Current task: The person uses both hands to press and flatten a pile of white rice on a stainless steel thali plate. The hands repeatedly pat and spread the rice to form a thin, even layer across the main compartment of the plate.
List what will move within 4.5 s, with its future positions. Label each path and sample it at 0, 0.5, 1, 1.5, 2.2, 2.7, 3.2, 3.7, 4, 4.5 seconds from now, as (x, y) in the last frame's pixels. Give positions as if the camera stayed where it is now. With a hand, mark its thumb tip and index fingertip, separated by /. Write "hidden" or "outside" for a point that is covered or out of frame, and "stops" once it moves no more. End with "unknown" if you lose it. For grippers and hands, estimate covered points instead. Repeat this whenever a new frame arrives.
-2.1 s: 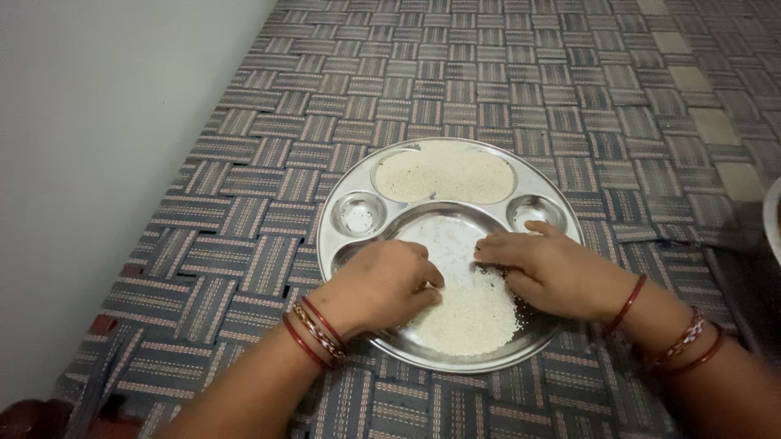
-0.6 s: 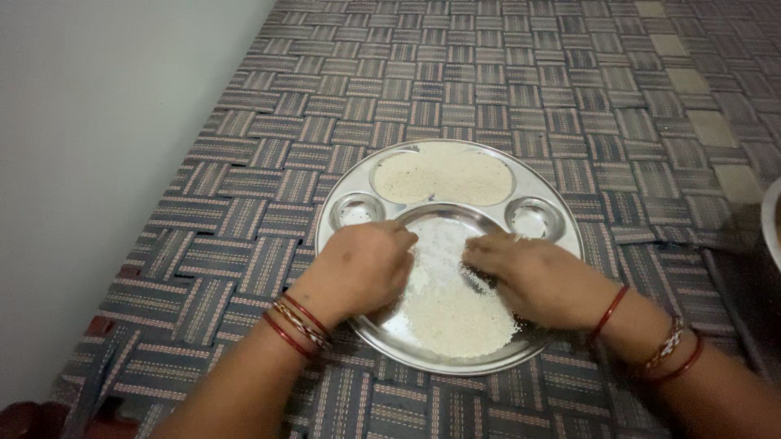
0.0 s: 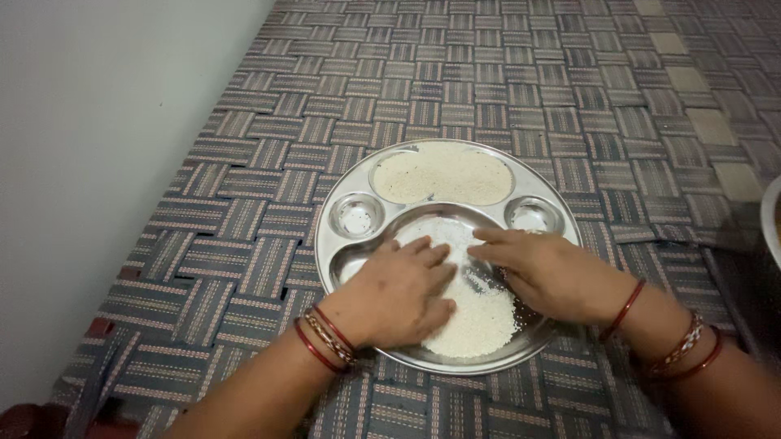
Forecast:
white rice: (473, 322) (455, 320) (452, 321) (477, 320) (453, 321) (469, 323) (451, 323) (476, 323) (462, 321) (458, 315)
left hand: (454, 299)/(452, 263) (383, 270)/(397, 257) (404, 276)/(409, 274) (476, 364)/(459, 287) (402, 272)/(406, 262) (477, 293)/(455, 233) (426, 296)/(434, 271) (433, 315)/(450, 315) (445, 284)/(449, 241) (413, 238)/(404, 183)
right hand: (518, 280)/(471, 250) (475, 284)/(461, 241) (477, 302)/(460, 251) (500, 287)/(467, 237) (493, 296)/(464, 254) (511, 261)/(473, 224) (472, 302)/(456, 261) (509, 272)/(481, 253) (483, 284)/(464, 275) (462, 240)/(480, 174)

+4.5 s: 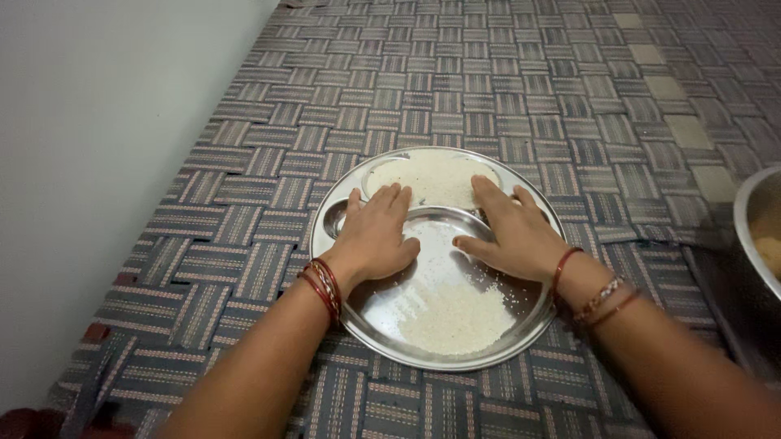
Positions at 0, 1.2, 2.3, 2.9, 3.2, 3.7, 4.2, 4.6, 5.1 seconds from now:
white rice: (456, 320) (443, 294) (445, 322) (443, 324) (447, 322) (441, 325) (457, 322) (454, 325) (442, 328)
left hand: (411, 244)/(402, 190) (405, 320)/(427, 317) (391, 259)/(400, 254) (388, 252)/(392, 247) (389, 259)/(399, 254) (384, 251)/(395, 244) (425, 285)/(439, 281) (380, 257)/(391, 242) (385, 254)/(394, 244)
right hand: (459, 246)/(476, 181) (468, 311)/(450, 310) (466, 296)/(447, 273) (467, 305)/(439, 276) (479, 298)/(455, 269) (467, 308)/(435, 275) (480, 267)/(452, 253) (477, 276)/(452, 260) (459, 306)/(435, 286)

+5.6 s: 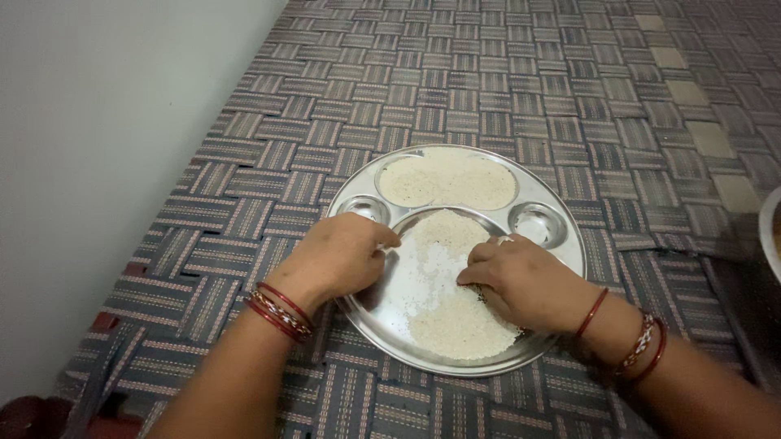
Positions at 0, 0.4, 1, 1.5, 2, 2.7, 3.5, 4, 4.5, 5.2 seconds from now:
left hand: (379, 261)/(397, 242) (402, 266)/(423, 239) (409, 294)/(436, 276) (410, 288)/(433, 275) (437, 278)/(435, 276) (417, 259)/(418, 257) (435, 276)/(405, 268) (415, 270)/(395, 249) (372, 223)/(370, 222) (413, 233)/(388, 232)
right hand: (482, 289)/(460, 282) (486, 289)/(445, 270) (488, 284)/(455, 272) (495, 293)/(455, 284) (494, 282)/(461, 273) (493, 278)/(464, 264) (488, 287)/(462, 282) (484, 284)/(459, 268) (479, 286)/(457, 266) (488, 284)/(459, 267)

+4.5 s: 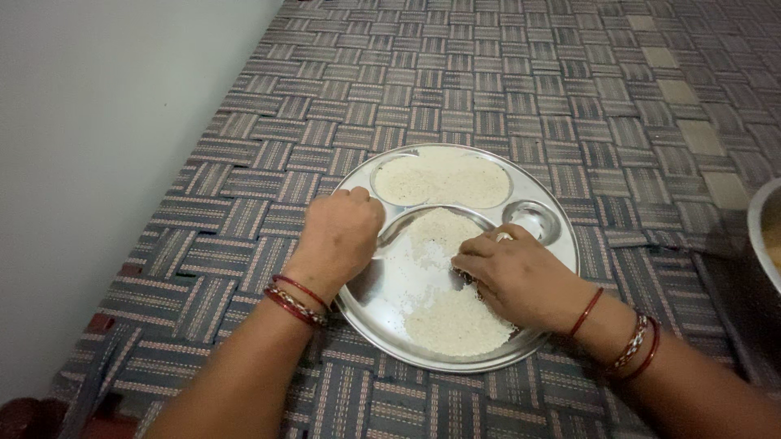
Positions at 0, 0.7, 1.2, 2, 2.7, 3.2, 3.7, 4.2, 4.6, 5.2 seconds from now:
white rice: (454, 320) (456, 321) (456, 318) (467, 318) (452, 312) (450, 313) (447, 313) (460, 318) (453, 306) (470, 326)
left hand: (370, 224)/(368, 223) (410, 233)/(385, 233) (419, 262)/(420, 255) (480, 395)/(452, 289) (430, 379)/(405, 281) (394, 366)/(375, 284) (408, 384)/(416, 270) (429, 401)/(437, 255) (437, 387)/(436, 244) (462, 425)/(460, 284)
right hand: (476, 286)/(455, 266) (485, 284)/(457, 267) (483, 280)/(458, 259) (483, 318)/(464, 262) (521, 314)/(479, 278) (501, 308)/(480, 290) (485, 332)/(462, 278) (486, 363)/(455, 268) (474, 317)/(465, 258) (465, 301)/(458, 245)

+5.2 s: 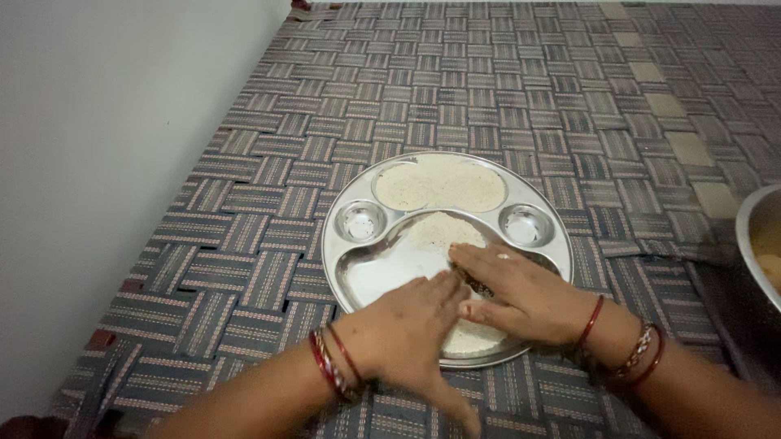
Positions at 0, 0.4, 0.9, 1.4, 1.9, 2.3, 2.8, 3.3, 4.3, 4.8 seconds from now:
white rice: (470, 332) (444, 331) (472, 333) (449, 317) (451, 316) (448, 316) (458, 315) (448, 313) (459, 315) (468, 318)
left hand: (464, 433)/(459, 290) (428, 287)/(415, 273) (459, 319)/(449, 268) (416, 292)/(418, 255) (439, 331)/(411, 260) (448, 365)/(425, 277) (469, 375)/(434, 266) (447, 374)/(406, 257) (459, 401)/(434, 271) (461, 429)/(444, 281)
right hand: (465, 307)/(456, 251) (463, 386)/(441, 306) (475, 298)/(467, 249) (475, 294)/(461, 260) (473, 291)/(462, 263) (473, 298)/(457, 276) (490, 302)/(481, 251) (468, 330)/(458, 272) (464, 359)/(468, 265) (472, 360)/(471, 262)

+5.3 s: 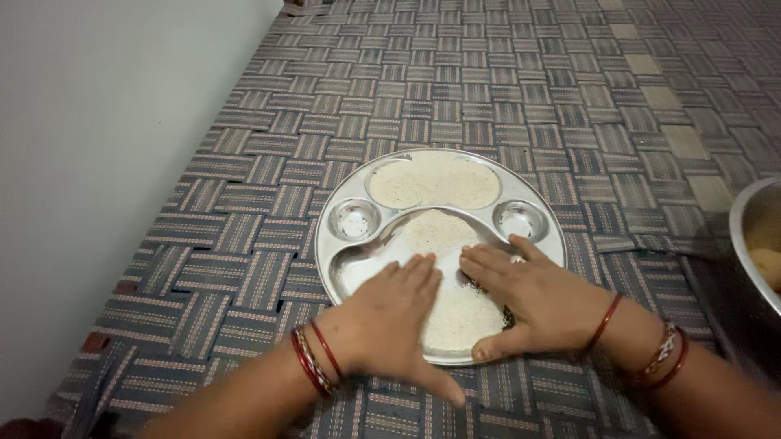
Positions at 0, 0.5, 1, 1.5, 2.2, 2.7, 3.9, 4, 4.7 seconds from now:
white rice: (461, 317) (446, 317) (451, 318) (446, 314) (444, 314) (446, 317) (443, 313) stops
left hand: (453, 407)/(429, 270) (423, 385)/(391, 256) (418, 303)/(414, 258) (384, 280)/(407, 271) (389, 257)/(388, 251) (381, 267)/(378, 268) (397, 267)/(394, 260) (401, 276)/(405, 265) (406, 285)/(415, 275)
right hand: (479, 357)/(467, 262) (482, 380)/(458, 289) (473, 364)/(453, 279) (462, 355)/(450, 271) (455, 339)/(460, 263) (460, 357)/(460, 272) (467, 333)/(457, 267) (466, 329)/(459, 265) (448, 328)/(446, 257)

